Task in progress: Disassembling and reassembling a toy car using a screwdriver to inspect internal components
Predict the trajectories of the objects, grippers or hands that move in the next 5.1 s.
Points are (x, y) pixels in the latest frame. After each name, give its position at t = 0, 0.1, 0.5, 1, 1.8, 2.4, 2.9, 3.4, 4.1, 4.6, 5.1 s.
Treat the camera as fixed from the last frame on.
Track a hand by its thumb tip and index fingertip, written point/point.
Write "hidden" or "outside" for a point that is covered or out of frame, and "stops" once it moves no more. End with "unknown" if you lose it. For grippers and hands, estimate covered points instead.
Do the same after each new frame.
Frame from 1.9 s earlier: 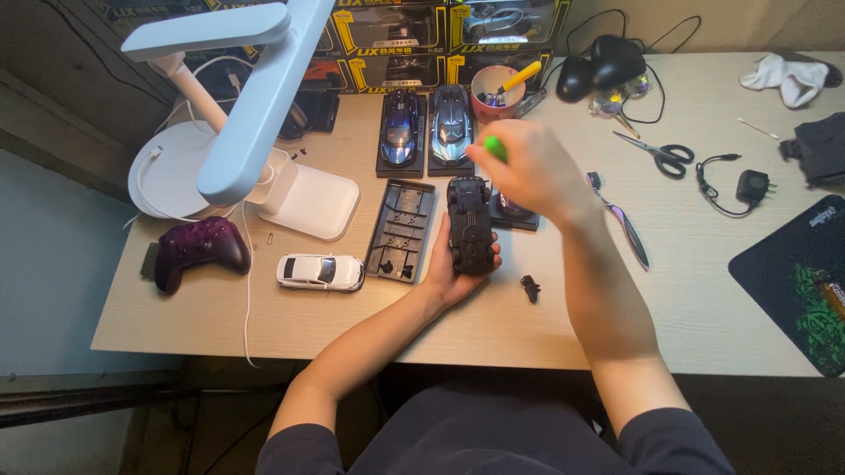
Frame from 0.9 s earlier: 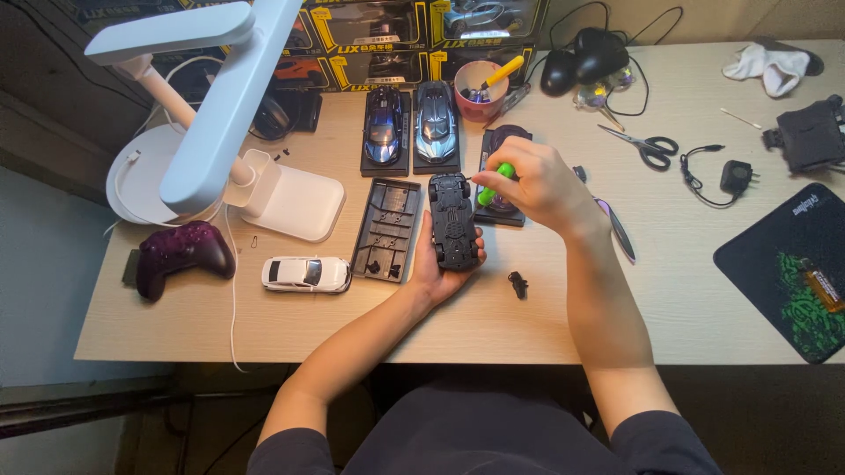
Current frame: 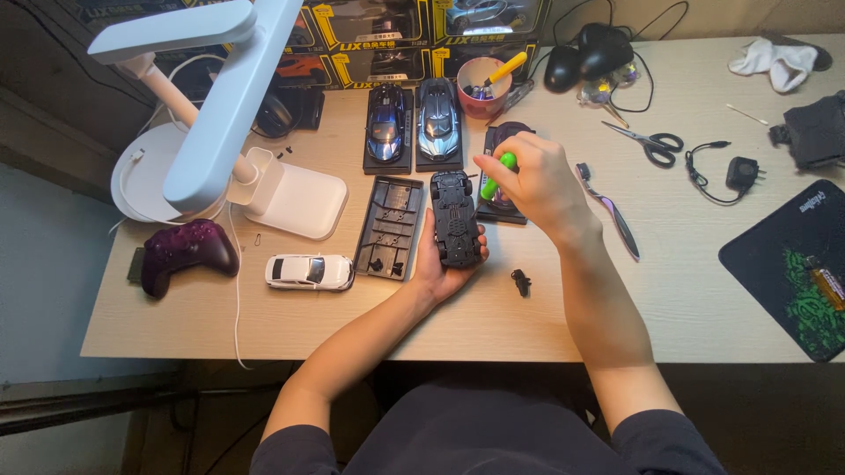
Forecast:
right hand: (479, 155)/(495, 164) (481, 155)/(498, 164) (470, 183)/(498, 193) (477, 174)/(499, 180) (492, 187)/(502, 174) (498, 189)/(501, 176) (487, 177)/(505, 179) (492, 193)/(497, 173) (494, 179)/(510, 171) (495, 188)/(500, 169) (501, 181)/(507, 168)

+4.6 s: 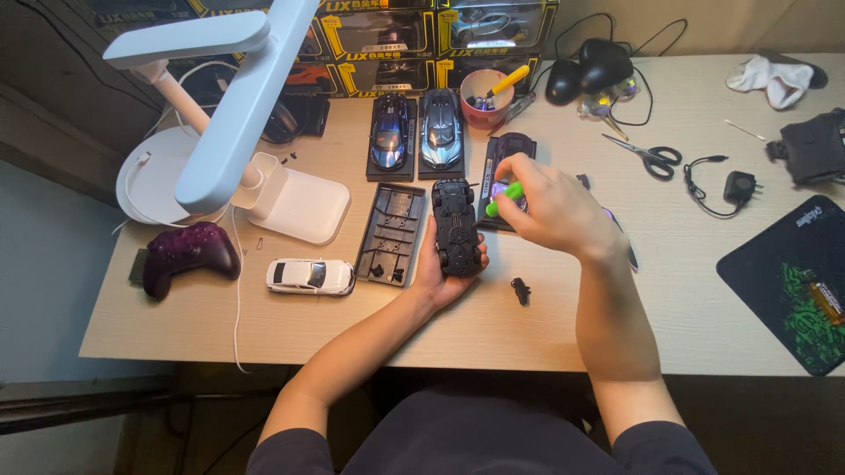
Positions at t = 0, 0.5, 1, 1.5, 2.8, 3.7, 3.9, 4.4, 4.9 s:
green-handled screwdriver: (498, 205) (502, 201) (515, 184) (479, 215) (474, 214) (496, 207) stops
right hand: (497, 197)/(502, 179) (503, 190)/(508, 178) (513, 166)/(506, 161) (473, 217)/(486, 219) (467, 224)/(491, 224) (485, 194)/(503, 199) (483, 196)/(500, 201) (493, 205)/(503, 187) (497, 190)/(500, 182)

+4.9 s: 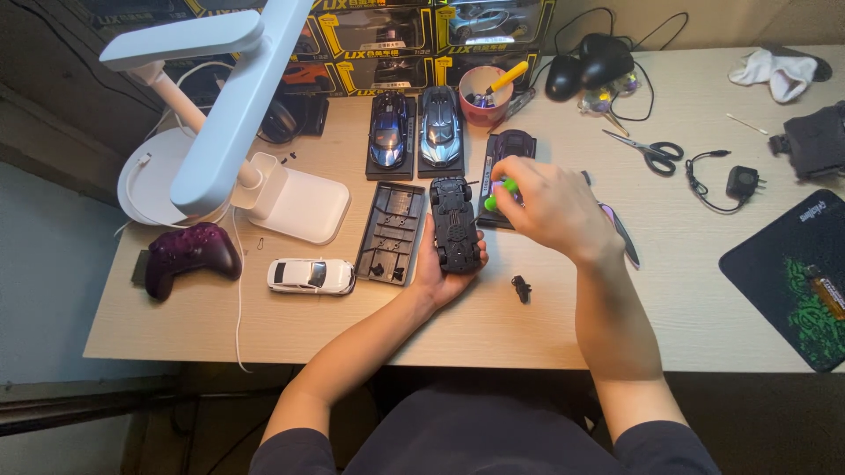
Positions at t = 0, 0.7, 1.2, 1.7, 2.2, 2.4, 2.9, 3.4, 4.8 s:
green-handled screwdriver: (495, 199) (495, 194) (510, 158) (476, 213) (478, 208) (478, 186) (396, 178) (520, 207) (489, 260)
right hand: (495, 187)/(498, 179) (503, 187)/(504, 158) (500, 165)/(492, 153) (480, 219)/(492, 221) (472, 218)/(490, 216) (462, 191)/(473, 188) (403, 185)/(402, 178) (497, 207)/(507, 193) unknown

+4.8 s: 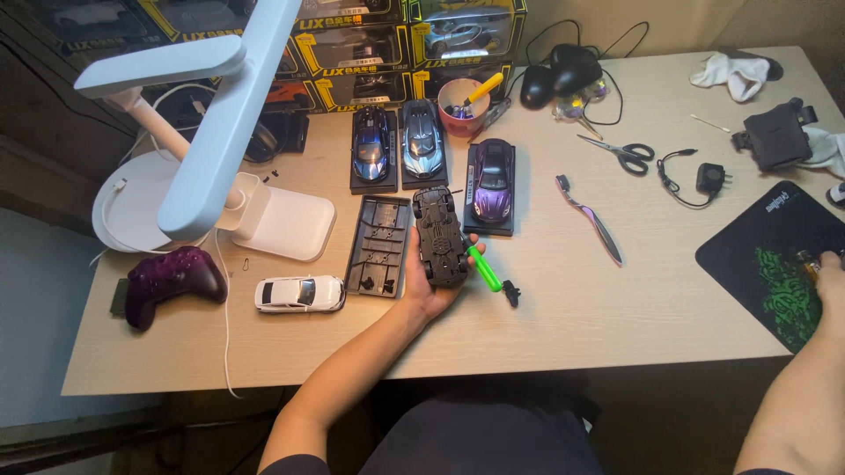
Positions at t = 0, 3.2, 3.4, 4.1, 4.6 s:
green-handled screwdriver: (482, 265) (481, 261) (481, 264) (499, 273) (487, 274)

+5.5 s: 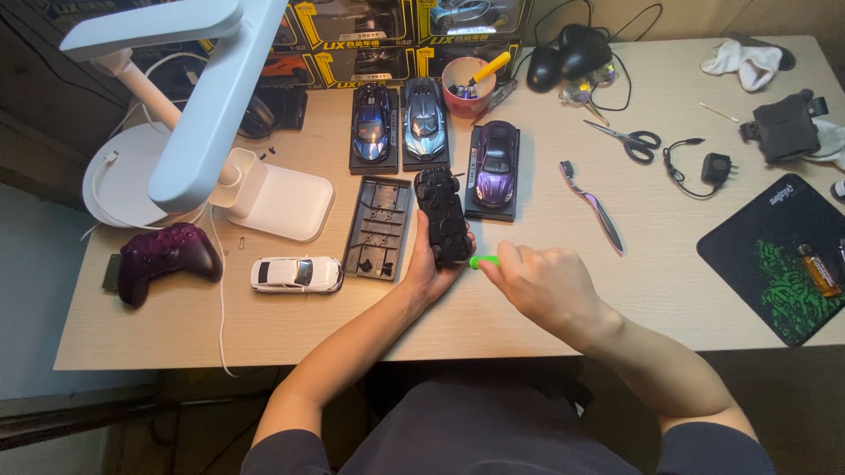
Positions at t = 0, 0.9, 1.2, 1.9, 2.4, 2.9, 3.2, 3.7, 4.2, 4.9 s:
right hand: (485, 264)/(516, 274) (479, 274)/(485, 250) (473, 271)/(478, 250) (468, 272)/(475, 259) (479, 259)/(488, 250) (471, 268)/(474, 252) (468, 269)/(475, 254) (470, 264)/(466, 247) (470, 264)/(481, 250) (470, 258)/(483, 244)

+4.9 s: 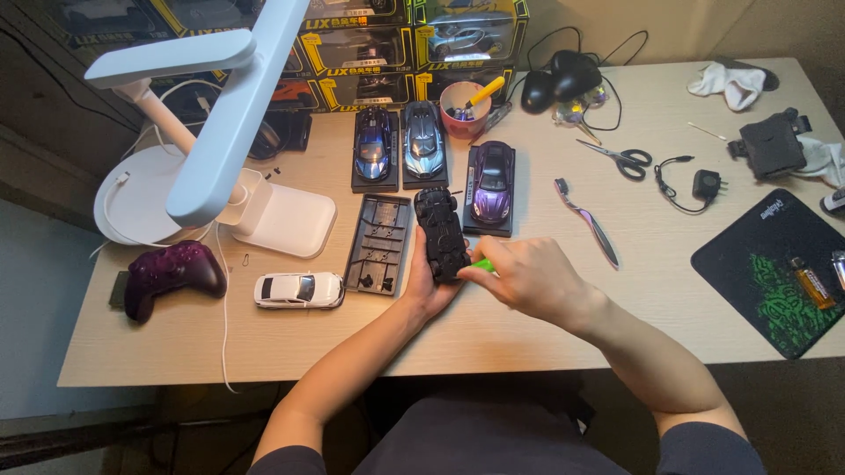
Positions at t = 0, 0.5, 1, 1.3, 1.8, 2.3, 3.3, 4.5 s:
green-handled screwdriver: (482, 267) (476, 266) (483, 267) (470, 273) (472, 271) (476, 274) (478, 275) (458, 269)
right hand: (468, 271)/(481, 257) (473, 268)/(476, 253) (465, 271)/(476, 258) (460, 280)/(466, 265) (463, 274)/(469, 261) (469, 277)/(477, 269) (469, 281)/(478, 266) (441, 281)/(458, 239)

